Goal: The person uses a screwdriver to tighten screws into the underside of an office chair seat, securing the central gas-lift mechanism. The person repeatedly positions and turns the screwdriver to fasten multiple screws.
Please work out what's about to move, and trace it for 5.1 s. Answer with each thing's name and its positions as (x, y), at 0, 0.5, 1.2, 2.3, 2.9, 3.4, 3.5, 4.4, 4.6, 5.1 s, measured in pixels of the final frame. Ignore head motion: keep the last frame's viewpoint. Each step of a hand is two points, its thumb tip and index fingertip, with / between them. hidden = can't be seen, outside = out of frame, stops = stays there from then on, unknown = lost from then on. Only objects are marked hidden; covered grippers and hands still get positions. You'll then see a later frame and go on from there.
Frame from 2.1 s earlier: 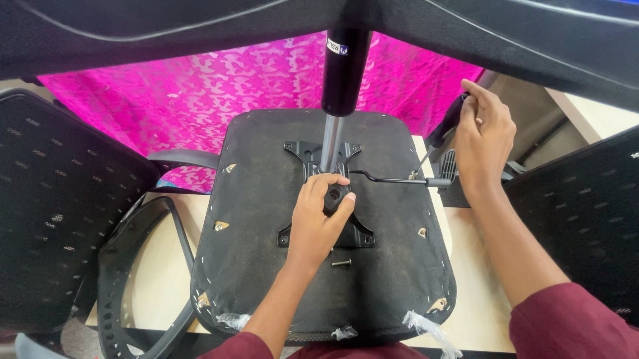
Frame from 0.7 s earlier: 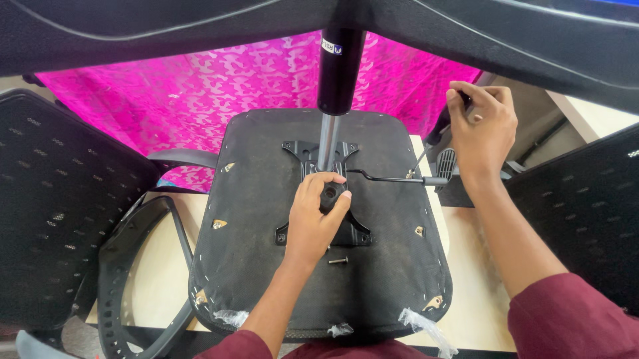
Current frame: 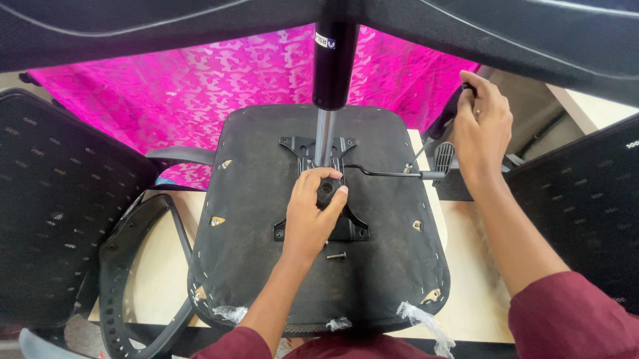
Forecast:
right hand: (465, 88)/(464, 71) (466, 89)/(469, 70) (449, 91)/(460, 80) (466, 87)/(465, 68) (447, 94)/(454, 81) (448, 84)/(455, 70) (454, 77)/(461, 63) (459, 81)/(459, 60) (451, 84)/(460, 74) (461, 83)/(468, 74)

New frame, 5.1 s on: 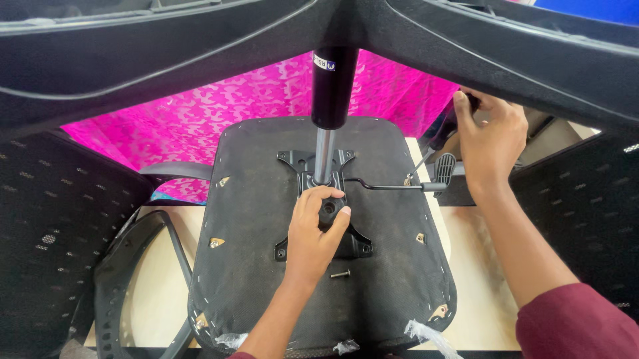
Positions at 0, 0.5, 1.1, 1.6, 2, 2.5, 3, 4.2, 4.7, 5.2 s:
black-handled screwdriver: (439, 135) (436, 136) (437, 133) (440, 133) (438, 131) (437, 130) (469, 146) (422, 166) stops
right hand: (462, 98)/(469, 89) (451, 97)/(467, 94) (455, 93)/(468, 98) (462, 93)/(466, 103) (455, 93)/(460, 72) (445, 107)/(463, 84) (469, 90)/(470, 104) (410, 180)/(417, 169) stops

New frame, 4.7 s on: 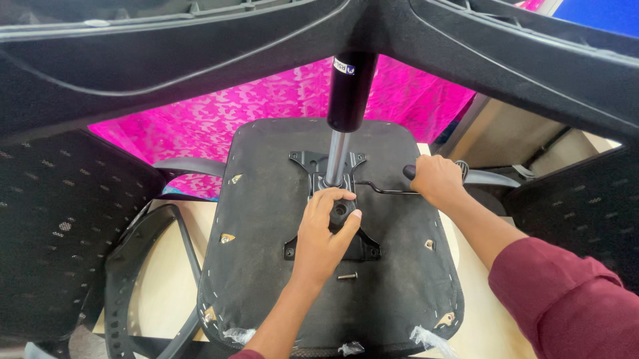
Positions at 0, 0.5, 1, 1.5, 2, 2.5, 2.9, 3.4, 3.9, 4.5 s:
black-handled screwdriver: (431, 173) (432, 171) (433, 170) (433, 168) (413, 200) (403, 229) (389, 234) (384, 232) (347, 244) (227, 239)
silver screw: hidden hidden hidden hidden (383, 204) (361, 235) (348, 251) (334, 285) (324, 269) hidden
left hand: (356, 214)/(349, 199) (355, 215)/(348, 199) (356, 215)/(349, 199) (357, 215)/(350, 199) (358, 219)/(354, 197) (363, 243)/(355, 226) (352, 256)/(347, 242) (332, 285)/(328, 280) (317, 277)/(314, 268) (215, 314)/(204, 306)
right hand: (417, 184)/(425, 177) (416, 184)/(425, 175) (419, 183)/(428, 176) (418, 174)/(427, 166) (384, 206)/(394, 206) (367, 231)/(373, 227) (359, 251)/(366, 243) (357, 245)/(364, 248) (322, 258)/(317, 254) (210, 237)/(209, 223)

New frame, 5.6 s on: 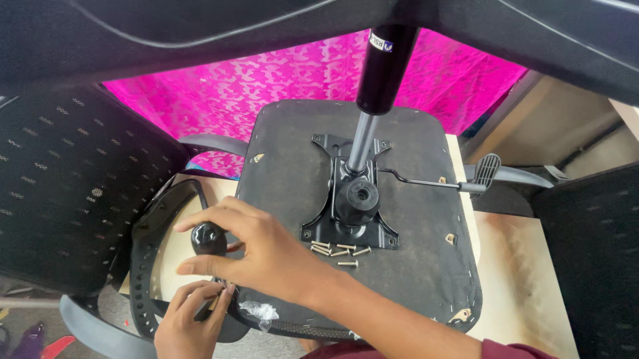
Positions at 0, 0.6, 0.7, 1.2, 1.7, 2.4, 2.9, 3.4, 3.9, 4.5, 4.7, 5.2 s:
black-handled screwdriver: (211, 247) (205, 235) (205, 233) (200, 238) (201, 237) (203, 239) (198, 239) (191, 244) (195, 239) (204, 239) (208, 231) (205, 230)
left hand: (229, 292)/(221, 289) (209, 254)/(199, 235) (212, 255)/(200, 231) (210, 260)/(208, 235) (218, 261)/(213, 226) (209, 267)/(209, 232) (207, 266)/(207, 229) (204, 268)/(200, 230) (207, 265)/(203, 232) (218, 260)/(205, 214) (211, 262)/(212, 226) (216, 260)/(218, 233)
right hand: (182, 272)/(178, 226) (196, 246)/(164, 207) (201, 246)/(165, 202) (197, 239)/(170, 208) (208, 248)/(182, 213) (198, 242)/(174, 211) (196, 245)/(175, 212) (183, 252)/(161, 219) (184, 240)/(164, 208) (193, 249)/(175, 221) (201, 229)/(181, 181) (196, 223)/(177, 186)

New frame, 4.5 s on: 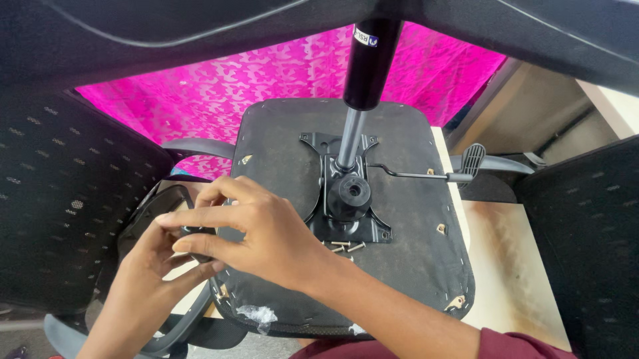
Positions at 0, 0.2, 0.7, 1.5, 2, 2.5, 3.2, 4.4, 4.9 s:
left hand: (215, 262)/(198, 217) (208, 265)/(206, 229) (213, 263)/(212, 236) (214, 273)/(210, 233) (213, 269)/(211, 229) (207, 270)/(209, 232) (208, 275)/(201, 232) (218, 261)/(203, 223) (221, 268)/(209, 225)
right hand: (191, 252)/(170, 224) (198, 230)/(176, 183) (194, 225)/(173, 188) (195, 244)/(174, 216) (207, 240)/(179, 198) (198, 239)/(172, 206) (194, 262)/(173, 233) (199, 253)/(181, 216) (196, 259)/(177, 225)

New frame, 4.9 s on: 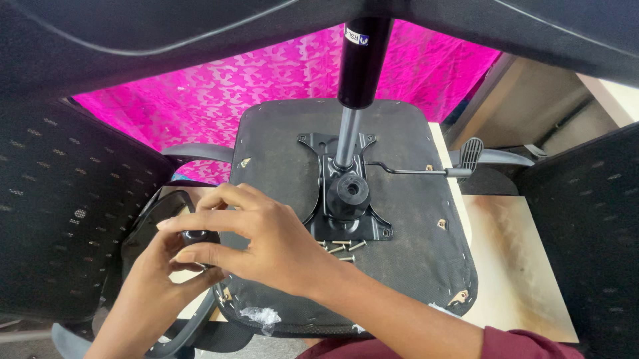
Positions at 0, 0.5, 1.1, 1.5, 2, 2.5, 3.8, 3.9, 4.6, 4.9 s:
black-handled screwdriver: (201, 245) (201, 247) (200, 239) (199, 243) (202, 236) stops
right hand: (191, 262)/(171, 230) (192, 257)/(170, 223) (201, 240)/(175, 197) (194, 247)/(164, 209) (195, 236)/(173, 194) (190, 237)/(172, 202) (208, 234)/(182, 189) (198, 224)/(173, 191) (197, 238)/(176, 200) (189, 251)/(175, 214)

